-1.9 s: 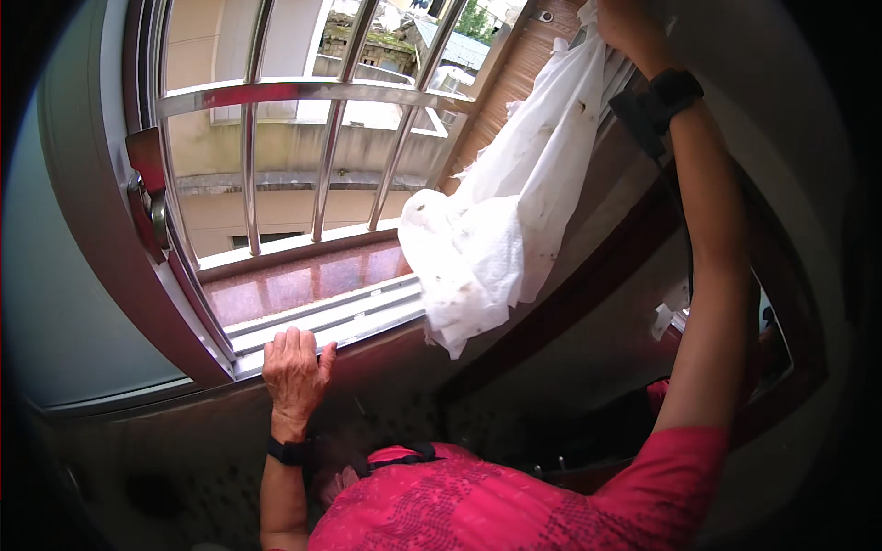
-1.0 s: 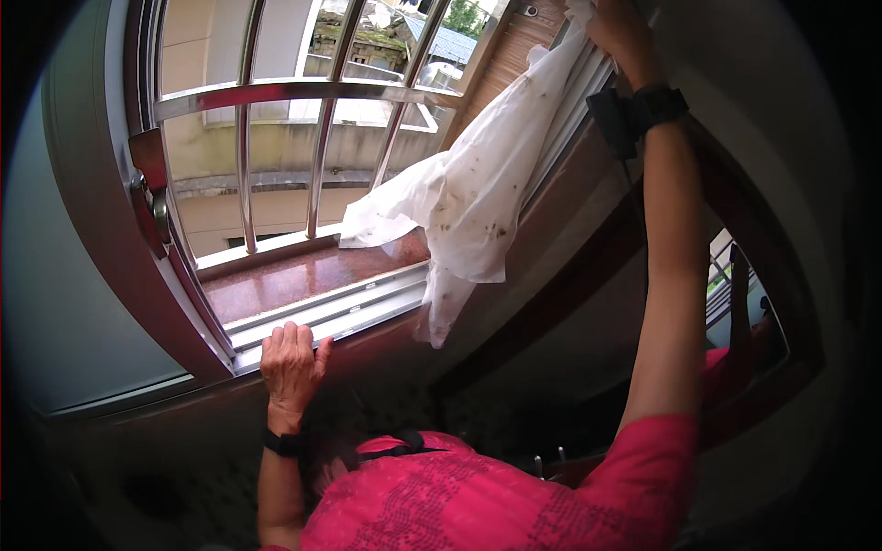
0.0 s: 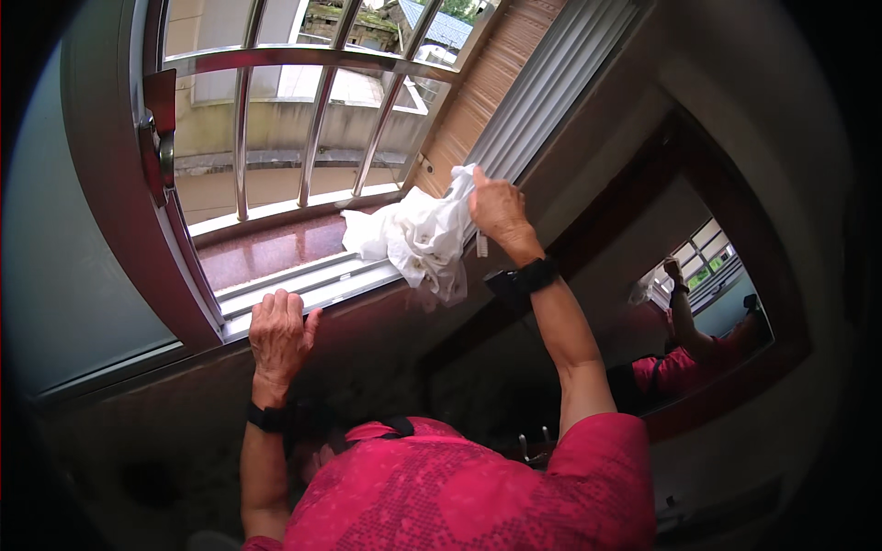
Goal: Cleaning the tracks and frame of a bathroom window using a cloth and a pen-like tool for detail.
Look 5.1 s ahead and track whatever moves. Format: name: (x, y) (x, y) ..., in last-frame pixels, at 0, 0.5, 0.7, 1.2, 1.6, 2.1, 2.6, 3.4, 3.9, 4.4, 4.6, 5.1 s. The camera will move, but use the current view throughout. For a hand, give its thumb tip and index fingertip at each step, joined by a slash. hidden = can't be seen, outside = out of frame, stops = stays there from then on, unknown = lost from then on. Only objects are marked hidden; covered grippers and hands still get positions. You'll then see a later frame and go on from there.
white cloth: (420, 234) (457, 214) (441, 227) (438, 220) (448, 220) (413, 241) (469, 201) (479, 192) (502, 189) (497, 184) (495, 188) (478, 208)
blue pen-like brush tool: (481, 227) (585, 132) (554, 192) (565, 174) (557, 167) (469, 291) (618, 128) (630, 118) (647, 64) (630, 59) (623, 58) (608, 54)
right hand: (479, 191)/(481, 173) (575, 78)/(575, 69) (550, 137)/(551, 116) (555, 117)/(560, 114) (547, 113)/(553, 82) (460, 258)/(465, 247) (608, 73)/(606, 50) (622, 66)/(622, 47) (637, 30)/(643, 33) (633, 12)/(644, 14) (619, 12)/(619, 18) (597, 53)/(601, 59)

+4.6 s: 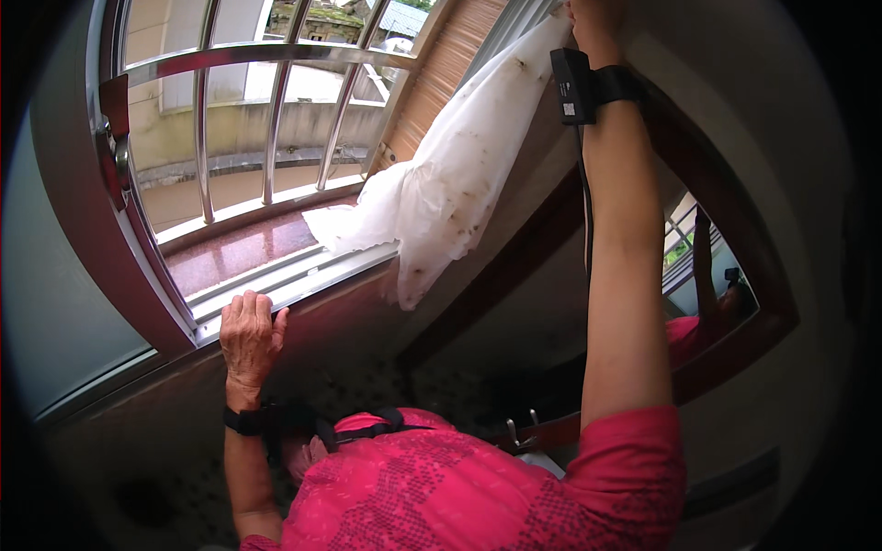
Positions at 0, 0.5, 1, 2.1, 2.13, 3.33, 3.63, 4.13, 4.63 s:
white cloth: (455, 172) (437, 193) (400, 208) (416, 227) (414, 226) (460, 132) (461, 127) (443, 150) (439, 145)
blue pen-like brush tool: (574, 30) (559, 28) (481, 121) (430, 157) (424, 149) hidden hidden (544, 23) (555, 35)
left hand: (282, 314)/(266, 308) (283, 312)/(266, 308) (277, 316)/(263, 310) (429, 159)/(426, 171) (422, 148)/(422, 161) outside outside (523, 31)/(518, 31) (528, 61)/(519, 46)
right hand: outside (547, 28)/(552, 34) (479, 122)/(476, 130) (421, 174)/(435, 176) (421, 174)/(434, 174) (480, 121)/(526, 95) (479, 125)/(525, 98) (483, 123)/(526, 96) (486, 136)/(537, 107)

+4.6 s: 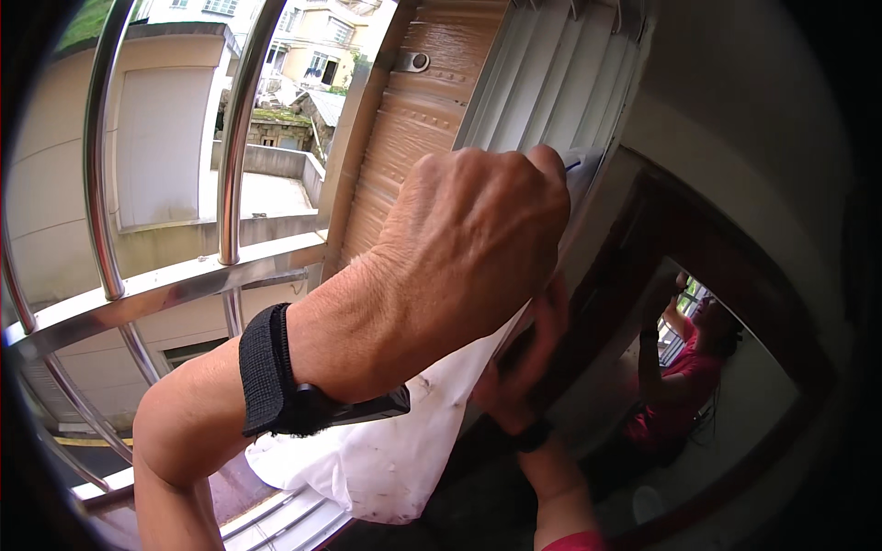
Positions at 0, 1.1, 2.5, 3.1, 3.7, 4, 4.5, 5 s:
white cloth: (393, 448) (447, 385) (426, 387) (414, 394) (441, 362) (440, 356) (446, 340) (439, 376)
blue pen-like brush tool: (569, 168) (558, 141) (588, 92) (532, 171) hidden hidden hidden hidden
left hand: (525, 231)/(505, 204) (544, 175)/(505, 191) (549, 131)/(540, 128) (496, 196)/(482, 206) (543, 65)/(543, 58) (553, 69)/(558, 60) (567, 56)/(556, 52) (548, 79)/(549, 68)
right hand: (464, 361)/(539, 291) (466, 358)/(536, 294) (464, 334)/(538, 287) (460, 345)/(539, 291) (470, 331)/(528, 286) (462, 330)/(522, 288) (469, 335)/(543, 291) (455, 335)/(529, 286)

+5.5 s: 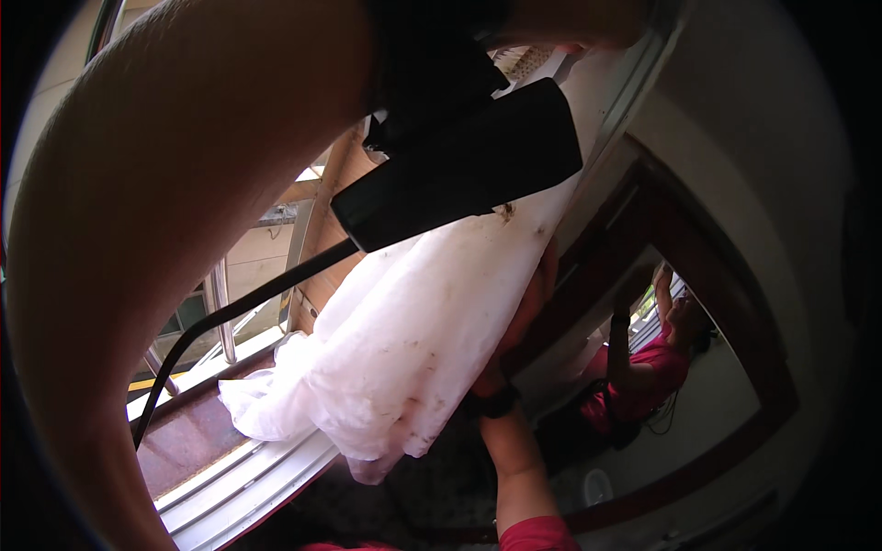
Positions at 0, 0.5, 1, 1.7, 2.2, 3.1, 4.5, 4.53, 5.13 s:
white cloth: (420, 310) (410, 350) (423, 328) (421, 308) (412, 299) (338, 416) (386, 340) (375, 339) (367, 437)
blue pen-like brush tool: hidden (553, 112) hidden hidden hidden (299, 202) hidden hidden (430, 224)
left hand: (575, 37)/(576, 31) (505, 130)/(501, 138) (531, 74)/(524, 65) (547, 43)/(550, 36) (542, 28)/(531, 23) (327, 221)/(343, 233) (528, 44)/(508, 38) (517, 38)/(496, 35) (419, 251)/(401, 267)
right hand: (446, 289)/(527, 248) (466, 309)/(548, 256) (458, 291)/(536, 254) (446, 301)/(531, 253) (457, 307)/(532, 252) (461, 296)/(518, 249) (453, 306)/(513, 258) (448, 305)/(507, 256) (463, 306)/(517, 262)

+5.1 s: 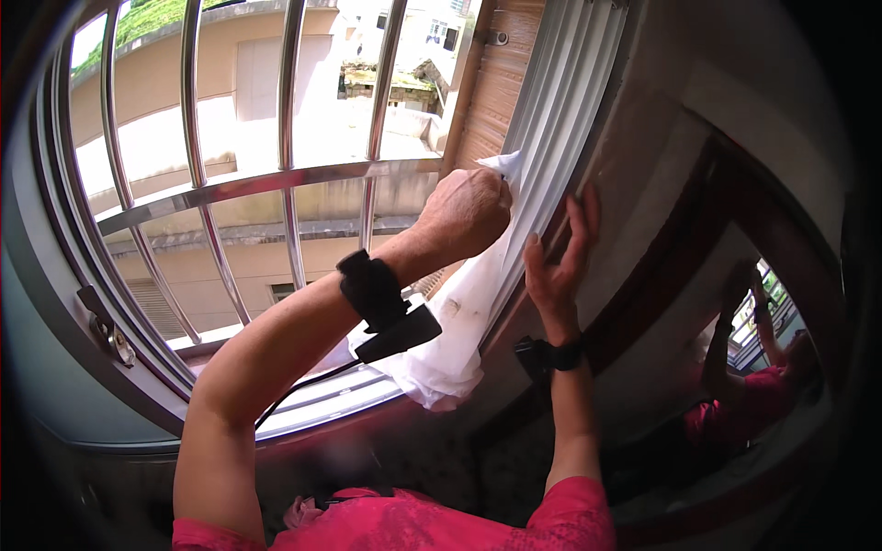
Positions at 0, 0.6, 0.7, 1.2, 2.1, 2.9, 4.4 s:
white cloth: (448, 337) (421, 344) (414, 347) (382, 358) (388, 366) (392, 340) (467, 272)
blue pen-like brush tool: (503, 176) (398, 375) (385, 388) (404, 384) (439, 379) (433, 376) hidden
left hand: (494, 192)/(487, 209) (397, 348)/(408, 341) (359, 338)/(379, 335) (273, 368)/(291, 355) (364, 345)/(345, 333) (414, 377)/(414, 376) (308, 415)/(294, 418)
right hand: (533, 241)/(570, 204) (397, 394)/(387, 377) (395, 407)/(380, 396) (402, 400)/(389, 405) (440, 396)/(439, 411) (430, 385)/(422, 398) (549, 102)/(535, 103)

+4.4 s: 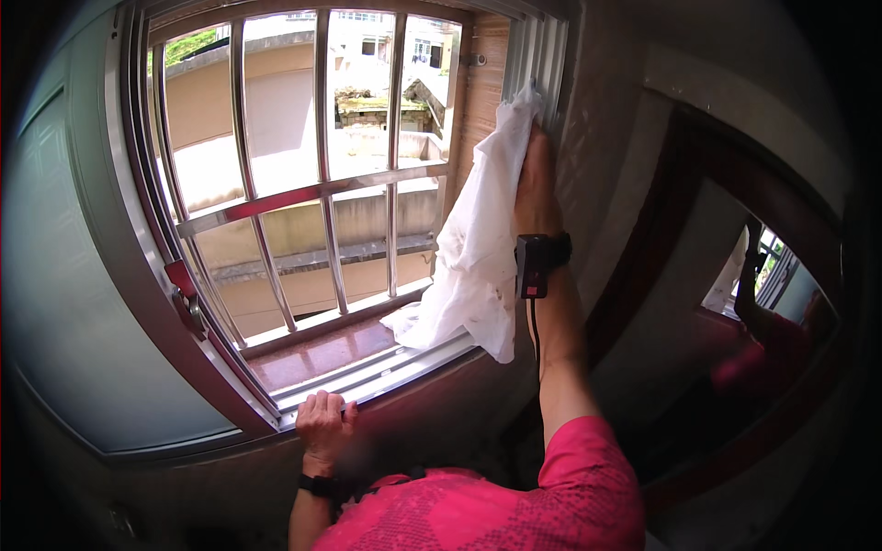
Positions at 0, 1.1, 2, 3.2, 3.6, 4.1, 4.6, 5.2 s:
white cloth: (475, 248) (482, 232) (482, 248) (479, 233) (473, 272) (452, 322) (481, 252) (444, 305)
blue pen-like brush tool: hidden hidden hidden hidden hidden hidden (505, 70) (460, 229)
right hand: (518, 104)/(507, 107) (529, 73)/(517, 66) (528, 80)/(508, 84) (532, 57)/(513, 56) (513, 145)/(498, 150) (492, 283)/(476, 280) (511, 77)/(514, 67) (457, 230)/(447, 211)

